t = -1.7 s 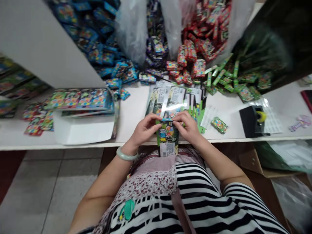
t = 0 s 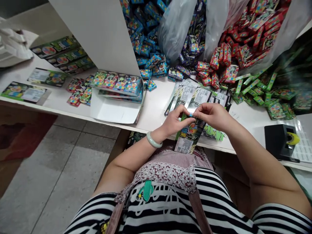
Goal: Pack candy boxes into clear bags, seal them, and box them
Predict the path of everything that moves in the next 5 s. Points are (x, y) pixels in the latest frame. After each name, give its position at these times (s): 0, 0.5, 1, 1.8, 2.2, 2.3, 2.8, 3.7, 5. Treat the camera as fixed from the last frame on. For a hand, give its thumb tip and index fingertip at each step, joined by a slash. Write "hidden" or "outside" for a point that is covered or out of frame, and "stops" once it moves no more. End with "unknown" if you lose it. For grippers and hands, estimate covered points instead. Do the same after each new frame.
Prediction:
clear bag with printed card, filled with candy boxes: (190, 135) (191, 134) (117, 77) (112, 77) stops
clear bag with black and green printed card: hidden hidden hidden hidden hidden hidden hidden (197, 107) (186, 107)
pile of clear bags with printed cards: (200, 104) (200, 104) (200, 104) (200, 113) (199, 113) (198, 114) (200, 114) (206, 105) (206, 105)
left hand: (194, 119)/(187, 116) (184, 131)/(185, 123) (112, 83)/(116, 74) (181, 117)/(175, 100) (180, 117)/(175, 100) (181, 116)/(177, 100) (187, 128)/(186, 108) (183, 107)/(191, 102) (182, 118)/(182, 116)
right hand: (192, 114)/(196, 117) (194, 116)/(193, 114) (189, 117)/(190, 115) (181, 105)/(184, 90) (184, 94)/(185, 86) (191, 94)/(192, 88) (192, 108)/(198, 93) (205, 105)/(199, 104) (193, 117)/(198, 116)

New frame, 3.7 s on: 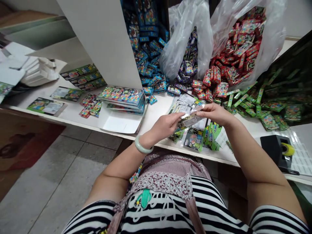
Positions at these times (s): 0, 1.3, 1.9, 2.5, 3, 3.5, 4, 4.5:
clear bag with black and green printed card: (190, 118) (181, 118) (186, 131) (185, 143) (181, 145) (180, 146) (178, 147) (180, 147)
left hand: (178, 118)/(185, 114) (177, 128)/(178, 126) (178, 134)/(180, 121) (178, 130)/(180, 121) (177, 124)/(176, 124) (182, 126)/(179, 124) (175, 128)/(175, 130) (178, 130)/(179, 127)
right hand: (195, 116)/(192, 115) (187, 127)/(192, 126) (191, 140)/(192, 139) (195, 132)/(199, 119) (194, 126)/(193, 124) (189, 126)/(192, 128) (186, 132)/(186, 131) (193, 131)/(192, 131)

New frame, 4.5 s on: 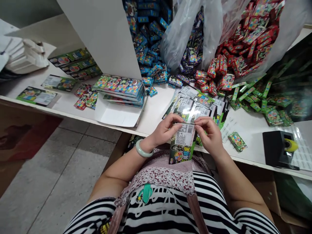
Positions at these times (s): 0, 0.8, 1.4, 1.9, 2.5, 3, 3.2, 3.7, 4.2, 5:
clear bag with black and green printed card: (183, 142) (185, 140) (188, 142) (184, 141) (184, 140) (182, 121) (184, 125) (181, 123) (178, 118) (175, 119)
green candy box: hidden hidden hidden hidden hidden hidden hidden hidden (221, 106) (212, 115)
left hand: (181, 125)/(182, 122) (183, 120)/(181, 119) (189, 123)/(188, 123) (189, 122)/(186, 121) (182, 121)/(182, 115) (171, 115)/(162, 102) (181, 135)/(188, 113) (176, 132)/(191, 120) (179, 129)/(185, 107) (178, 130)/(179, 112)
right hand: (196, 126)/(195, 126) (236, 122)/(237, 124) (200, 122)/(203, 123) (183, 119)/(192, 122) (189, 120)/(188, 117) (200, 115)/(201, 114) (203, 108)/(203, 108) (236, 98)/(240, 92) (224, 111)/(225, 110) (214, 116)/(216, 109)

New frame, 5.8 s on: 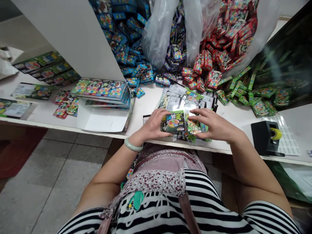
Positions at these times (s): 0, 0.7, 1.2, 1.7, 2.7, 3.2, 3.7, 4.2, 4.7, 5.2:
clear bag with black and green printed card: (168, 122) (167, 123) (167, 121) (169, 125) (164, 122) (162, 121) (164, 121) (166, 123) stops
red candy box: (214, 79) (214, 79) (214, 79) (214, 79) (214, 79) (213, 79) (198, 109) (196, 114) (189, 125) (183, 118)
right hand: (194, 131)/(187, 118) (193, 128)/(188, 114) (191, 128)/(187, 114) (191, 132)/(185, 120) (209, 92)/(208, 89) (210, 81)/(216, 77) (197, 107)/(189, 108) (194, 122)/(194, 105) (193, 134)/(183, 119) (185, 128)/(181, 113)

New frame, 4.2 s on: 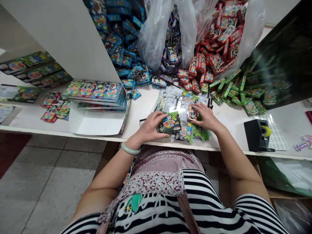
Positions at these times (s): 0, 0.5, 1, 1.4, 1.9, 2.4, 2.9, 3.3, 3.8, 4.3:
clear bag with black and green printed card: (165, 124) (165, 126) (165, 124) (160, 123) (154, 121) (157, 123) (162, 123) (162, 123) (162, 124) (163, 126)
red candy box: (193, 114) (187, 126) (179, 118) hidden hidden hidden hidden hidden hidden hidden
purple candy box: hidden hidden hidden hidden (167, 74) (188, 100) (194, 116) (188, 118) (193, 111) (185, 125)
left hand: (168, 136)/(168, 115) (170, 139)/(171, 117) (170, 136)/(169, 115) (167, 135)/(165, 113) (159, 133)/(156, 112) (163, 135)/(161, 114) (167, 135)/(167, 115) (166, 136)/(166, 115) (166, 136)/(166, 114) (168, 139)/(169, 118)
right hand: (192, 122)/(192, 106) (191, 135)/(182, 120) (184, 128)/(179, 114) (179, 91)/(177, 90) (171, 78)/(170, 77) (190, 106)/(192, 103) (193, 121)/(197, 108) (189, 128)/(190, 109) (191, 122)/(194, 103) (186, 135)/(181, 119)

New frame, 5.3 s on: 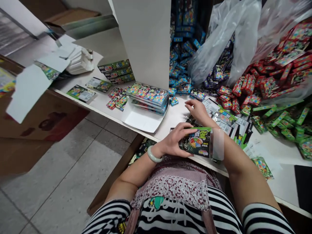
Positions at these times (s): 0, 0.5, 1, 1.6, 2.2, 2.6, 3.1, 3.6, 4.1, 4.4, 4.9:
clear bag with black and green printed card: (195, 141) (184, 132) (187, 136) (195, 136) (198, 140) (200, 139) (207, 134) (206, 150) (205, 151) (207, 153) (205, 154)
blue candy box: hidden (182, 91) (221, 119) (226, 133) (224, 148) (227, 144) (222, 128) (212, 134) (212, 135) (213, 137) (210, 139)
left hand: (193, 158)/(198, 130) (186, 150)/(187, 123) (188, 150)/(193, 128) (195, 149)/(201, 130) (197, 154)/(206, 134) (199, 151)/(206, 131) (207, 146)/(206, 125) (203, 145)/(204, 129) (206, 134)/(205, 128) (210, 134)/(205, 133) (208, 137)/(203, 137)
right hand: (188, 104)/(187, 103) (189, 91)/(192, 88) (229, 121)/(231, 117) (223, 141)/(227, 124) (226, 157)/(217, 141) (218, 150)/(218, 131) (224, 140)/(227, 129) (220, 141)/(222, 137) (219, 140)/(221, 136) (217, 138)/(219, 136) (217, 141)/(218, 142)

